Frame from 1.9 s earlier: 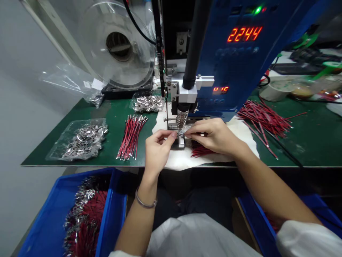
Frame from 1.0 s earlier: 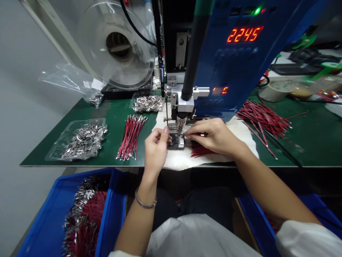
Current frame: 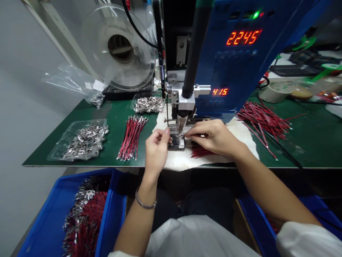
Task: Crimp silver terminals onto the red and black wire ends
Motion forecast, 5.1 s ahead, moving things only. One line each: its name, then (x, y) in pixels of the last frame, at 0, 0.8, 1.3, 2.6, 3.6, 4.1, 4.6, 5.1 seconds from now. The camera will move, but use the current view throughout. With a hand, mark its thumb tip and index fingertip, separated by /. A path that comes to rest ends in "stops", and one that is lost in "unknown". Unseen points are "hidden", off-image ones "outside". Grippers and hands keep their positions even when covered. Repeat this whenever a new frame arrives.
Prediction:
red and black wire pair: (191, 136) (193, 155) (130, 137) hidden hidden hidden hidden hidden
red and black wire pair: hidden hidden hidden (207, 137) (196, 134) stops
silver terminal: hidden hidden hidden hidden (148, 143) (160, 143) (177, 133) (178, 134)
left hand: (170, 129)/(168, 141) (192, 166)/(197, 167) (128, 131)/(127, 133) (99, 137)/(97, 138) (147, 143)/(145, 144) (158, 144)/(161, 144) (177, 132)/(175, 132) (177, 131)/(174, 133)
right hand: (190, 137)/(184, 138) (185, 155)/(179, 153) (210, 143)/(206, 143) (200, 134)/(197, 134) (190, 136)/(186, 138) stops

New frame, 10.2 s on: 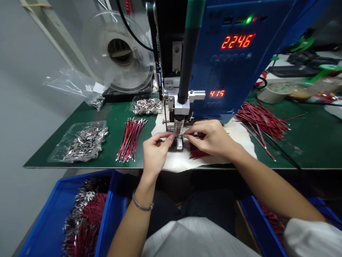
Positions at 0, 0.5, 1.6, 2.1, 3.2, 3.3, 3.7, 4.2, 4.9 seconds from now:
left hand: (174, 135)/(173, 134) (175, 135)/(174, 134) (176, 135)/(175, 136) (176, 135)/(174, 136) (168, 130)/(167, 136) (168, 131)/(167, 136) (168, 131)/(167, 137) (167, 131)/(166, 137) (163, 128)/(165, 137)

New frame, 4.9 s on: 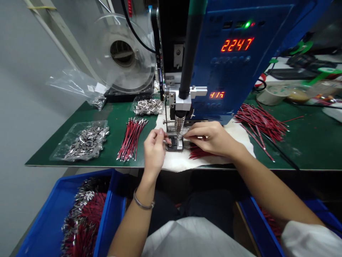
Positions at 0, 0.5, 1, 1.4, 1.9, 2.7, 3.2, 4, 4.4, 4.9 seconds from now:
red and black wire pair: (192, 137) (188, 159) (132, 139) (132, 136) hidden hidden hidden hidden hidden hidden
silver terminal: (179, 138) (170, 155) hidden hidden hidden hidden hidden hidden hidden hidden
red and black wire pair: hidden hidden hidden hidden (207, 141) (198, 135) (194, 136) stops
silver terminal: hidden hidden hidden hidden hidden (95, 129) (169, 129) (177, 135) stops
left hand: (163, 128)/(165, 136) (189, 170)/(190, 168) (142, 135)/(137, 147) (137, 128)/(128, 136) (102, 141)/(93, 141) (97, 128)/(94, 127) (170, 129)/(167, 130) (175, 134)/(174, 134) stops
right hand: (189, 137)/(184, 138) (182, 158)/(176, 160) (204, 146)/(199, 146) (201, 144)/(197, 145) (201, 142)/(198, 144) (191, 135)/(188, 136) (188, 137)/(184, 138) (187, 137)/(184, 138) (185, 136)/(184, 137) (185, 135)/(184, 139)

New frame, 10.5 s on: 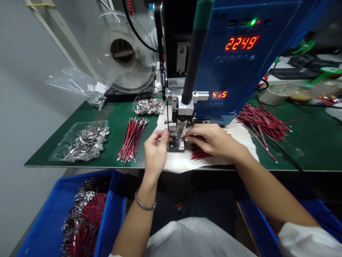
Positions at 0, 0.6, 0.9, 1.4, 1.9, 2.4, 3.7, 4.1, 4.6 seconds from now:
red and black wire pair: (194, 137) (195, 137) (195, 137) (197, 138) (180, 171) (135, 135) hidden hidden hidden
silver terminal: hidden hidden hidden hidden hidden hidden hidden (91, 139) (139, 128)
left hand: (169, 129)/(170, 135) (169, 130)/(170, 140) (169, 130)/(170, 140) (160, 132)/(163, 141) (180, 162)/(184, 165) (139, 131)/(133, 140) (97, 143)/(90, 142) (91, 143)/(90, 140) (137, 130)/(137, 128)
right hand: (190, 139)/(185, 139) (189, 139)/(185, 139) (189, 139)/(185, 139) (193, 139)/(188, 139) (185, 154)/(180, 151) (204, 146)/(198, 146) (203, 140)/(203, 143) (197, 139)/(200, 140) (194, 138)/(197, 139)

